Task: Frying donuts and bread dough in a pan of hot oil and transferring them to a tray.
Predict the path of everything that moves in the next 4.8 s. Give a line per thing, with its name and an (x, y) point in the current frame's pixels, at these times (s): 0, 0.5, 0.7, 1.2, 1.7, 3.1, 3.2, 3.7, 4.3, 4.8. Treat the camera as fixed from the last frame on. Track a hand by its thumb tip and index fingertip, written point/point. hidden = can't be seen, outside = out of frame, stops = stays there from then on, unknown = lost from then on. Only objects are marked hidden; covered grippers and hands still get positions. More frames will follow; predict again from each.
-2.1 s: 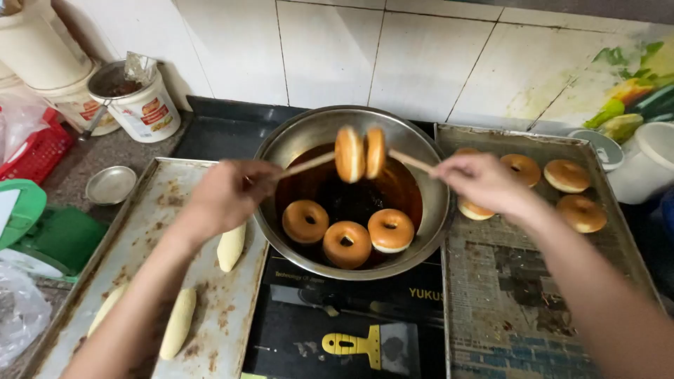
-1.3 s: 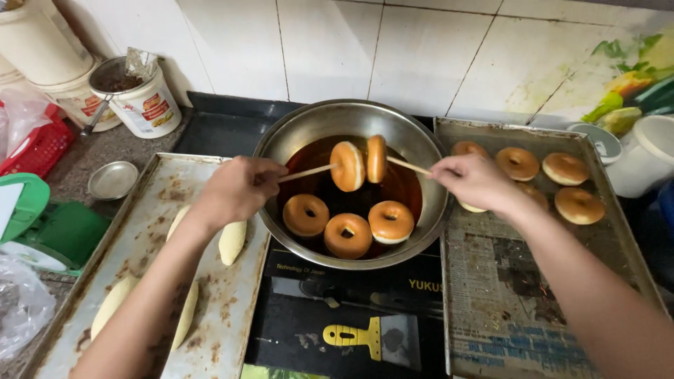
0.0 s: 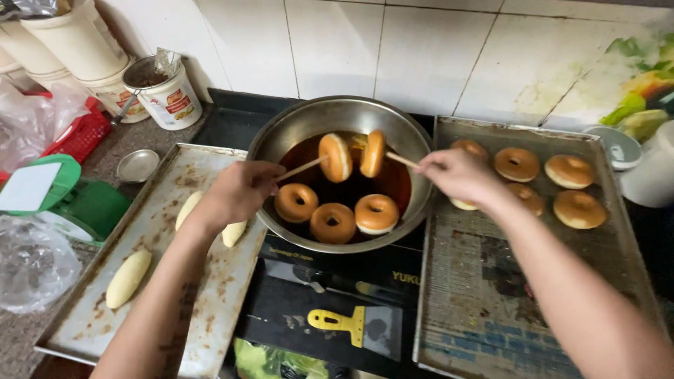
golden fried donut: (335, 158) (474, 221) (490, 265) (480, 258) (476, 239) stops
golden fried donut: (373, 154) (496, 198) (542, 244) (565, 272) (530, 250) stops
golden fried donut: (333, 223) (333, 223) (333, 223) (333, 223) (333, 223) (333, 223) (333, 223) (342, 224) (347, 203) (351, 169)
golden fried donut: (376, 214) (376, 214) (376, 214) (376, 214) (376, 214) (376, 214) (376, 214) (386, 216) (378, 205) (380, 168)
wooden chopstick: (299, 169) (433, 242) (459, 278) (465, 262) hidden (308, 200) (307, 203) (317, 206) (306, 190) (298, 171)
wooden chopstick: (404, 161) (539, 219) (588, 270) (610, 294) (587, 263) (452, 190) (445, 195) (420, 207) (411, 198) (422, 180)
left hand: (272, 188)/(283, 174) (395, 281)/(418, 247) (415, 316)/(439, 284) (442, 278)/(438, 279) (448, 235)/(442, 235) (270, 191)/(269, 198) (267, 187)/(261, 198) (293, 193)/(292, 199) (280, 184)/(285, 190) (258, 181)/(268, 171)
right hand: (427, 172)/(418, 172) (575, 244)/(557, 237) (625, 302)/(613, 294) (652, 320)/(638, 312) (604, 269)/(593, 275) (481, 186)/(479, 194) (467, 189)/(467, 201) (440, 207)/(444, 215) (435, 194)/(434, 206) (453, 193)/(443, 187)

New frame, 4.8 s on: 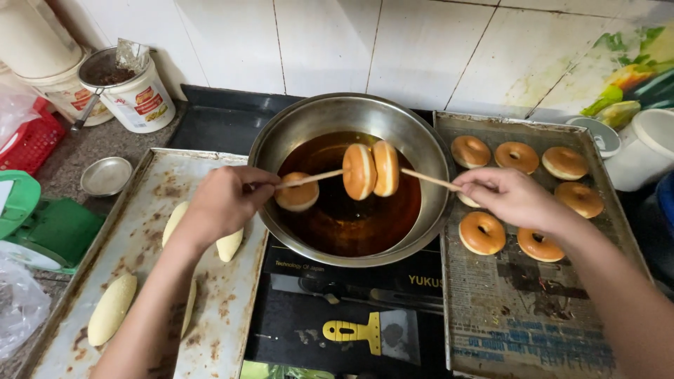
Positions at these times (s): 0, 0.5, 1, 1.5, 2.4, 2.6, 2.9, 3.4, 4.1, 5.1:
golden fried donut: (358, 172) (368, 163) (368, 159) (365, 161) (362, 168) (358, 162) (357, 162) (355, 183) (364, 147) (371, 186)
golden fried donut: (385, 168) (398, 160) (402, 158) (396, 161) (398, 169) (398, 167) (393, 156) (383, 172) (396, 140) (405, 163)
wooden chopstick: (310, 179) (313, 172) (313, 168) (310, 169) (308, 175) (305, 173) (305, 172) (309, 191) (312, 165) (326, 204)
wooden chopstick: (433, 180) (449, 174) (453, 174) (448, 175) (445, 181) (442, 180) (434, 168) (419, 182) (440, 154) (443, 170)
left hand: (267, 192)/(275, 180) (266, 190)/(275, 177) (266, 188)/(276, 172) (261, 186)/(273, 172) (260, 192)/(272, 178) (259, 193)/(272, 179) (267, 192)/(277, 184) (278, 205)/(286, 196) (262, 197)/(279, 177) (295, 232)/(305, 210)
right hand: (467, 193)/(454, 187) (486, 189)/(473, 182) (491, 189)/(477, 183) (483, 189)/(470, 185) (479, 193)/(467, 187) (475, 193)/(464, 187) (470, 183)/(458, 177) (453, 193)/(440, 190) (477, 169)/(466, 164) (479, 183)/(468, 183)

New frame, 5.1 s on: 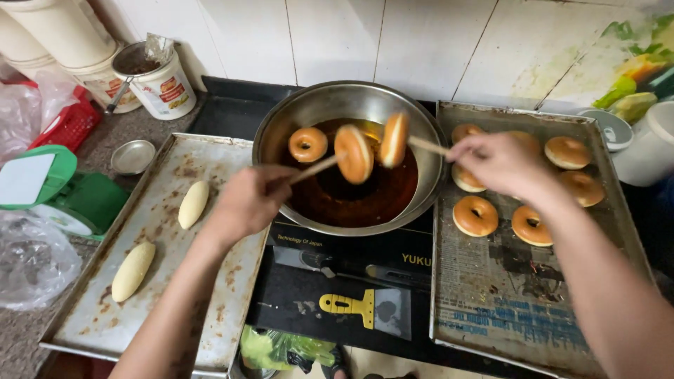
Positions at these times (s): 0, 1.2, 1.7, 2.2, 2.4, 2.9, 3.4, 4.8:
golden fried donut: (354, 155) (382, 163) (482, 269) (507, 265) (507, 263) (500, 267) stops
golden fried donut: (394, 140) (431, 139) (594, 235) (628, 263) (616, 250) (598, 233) (604, 234) (592, 229)
wooden chopstick: (313, 171) (361, 194) (478, 280) (514, 267) (521, 264) (523, 224) (495, 191) (287, 144)
wooden chopstick: (430, 146) (474, 157) (642, 263) (673, 290) (664, 273) (651, 242) (654, 241) (372, 156)
left hand: (283, 193)/(294, 176) (335, 228)/(339, 209) (429, 309)/(453, 283) (488, 273)/(483, 267) (494, 265)/(482, 266) (482, 230)/(484, 227) (450, 207)/(456, 190) (258, 136)/(261, 144)
right hand: (462, 158)/(454, 159) (503, 175)/(491, 171) outside outside outside outside/(669, 257) outside (388, 154)/(388, 163)

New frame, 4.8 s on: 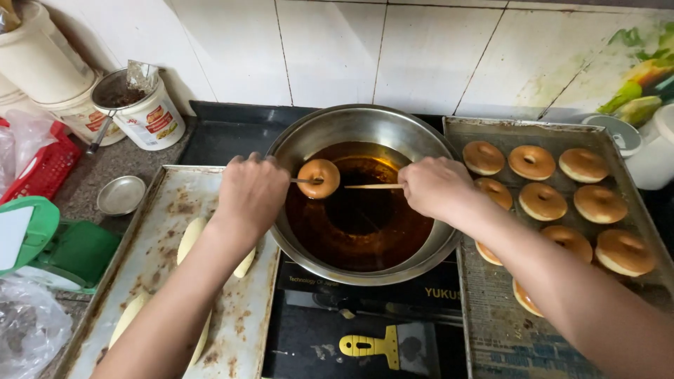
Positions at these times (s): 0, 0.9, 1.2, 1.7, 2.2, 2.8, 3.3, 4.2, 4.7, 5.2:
golden fried donut: (318, 179) (339, 183) (322, 164) (336, 164) (336, 166) (338, 170) (341, 170) (345, 144) (358, 152) (366, 164)
wooden chopstick: (298, 181) (299, 190) (283, 186) (296, 187) (296, 188) (298, 189) (301, 189) (306, 164) (316, 167) (322, 182)
wooden chopstick: (388, 186) (387, 182) (392, 169) (393, 165) (391, 168) (393, 170) (396, 170) (416, 148) (422, 152) (428, 166)
left hand: (267, 176)/(269, 183) (263, 205)/(275, 198) (246, 216)/(261, 199) (263, 212)/(277, 198) (263, 214)/(278, 199) (265, 213)/(280, 200) (267, 215)/(283, 202) (261, 203)/(283, 186) (267, 206)/(291, 187) (280, 214)/(304, 198)
right hand: (405, 186)/(404, 192) (409, 185)/(408, 196) (427, 172)/(420, 172) (416, 173)/(407, 173) (413, 174)/(403, 174) (413, 177)/(404, 180) (416, 174)/(407, 176) (448, 155)/(437, 147) (454, 162)/(440, 152) (457, 178)/(443, 169)

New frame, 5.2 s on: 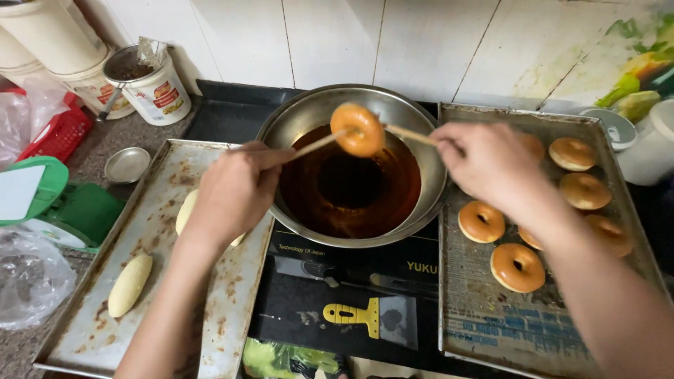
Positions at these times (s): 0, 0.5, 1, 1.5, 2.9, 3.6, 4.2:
golden fried donut: (357, 130) (364, 140) (367, 153) (370, 160) (583, 281) stops
wooden chopstick: (315, 145) (322, 150) (326, 159) (347, 173) (661, 305) outside (573, 292)
wooden chopstick: (417, 137) (416, 146) (415, 156) (428, 166) outside outside (530, 280)
left hand: (273, 172)/(297, 160) (282, 175)/(307, 164) (292, 179)/(313, 172) (302, 192)/(318, 182) (558, 297)/(552, 288) (586, 278)/(572, 280) (460, 320)/(460, 298)
right hand: (444, 148)/(432, 140) (443, 158)/(433, 154) (444, 167)/(434, 165) (448, 170)/(436, 170) outside outside (483, 281)/(460, 271)

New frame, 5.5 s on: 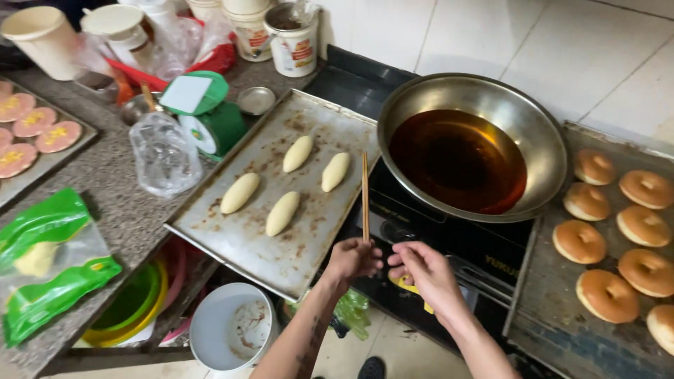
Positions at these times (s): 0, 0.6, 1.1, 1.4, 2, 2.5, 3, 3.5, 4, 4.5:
yellow-handled metal scraper: (413, 288) (413, 288) (413, 288) (421, 305) (224, 268) (176, 182) (205, 180) (216, 179) (211, 176) (220, 144)
oval piece of raw dough: (240, 193) (240, 193) (240, 193) (240, 193) (240, 193) (240, 193) (240, 193) (243, 192) (234, 180) (270, 124)
left hand: (366, 246)/(372, 244) (358, 240)/(363, 258) (418, 284)/(426, 275) (400, 308)/(416, 287) (209, 298)/(206, 269) (160, 178)/(165, 179) (190, 172)/(200, 175) (205, 173)/(210, 174) (201, 180)/(203, 172) (202, 154)/(211, 136)
right hand: (403, 255)/(394, 250) (445, 254)/(433, 252) (507, 253)/(493, 253) (509, 242)/(495, 244) (338, 186)/(329, 191) (264, 171)/(263, 177) (248, 192)/(277, 198) (248, 198)/(273, 201) (242, 188)/(273, 188) (283, 136)/(314, 128)

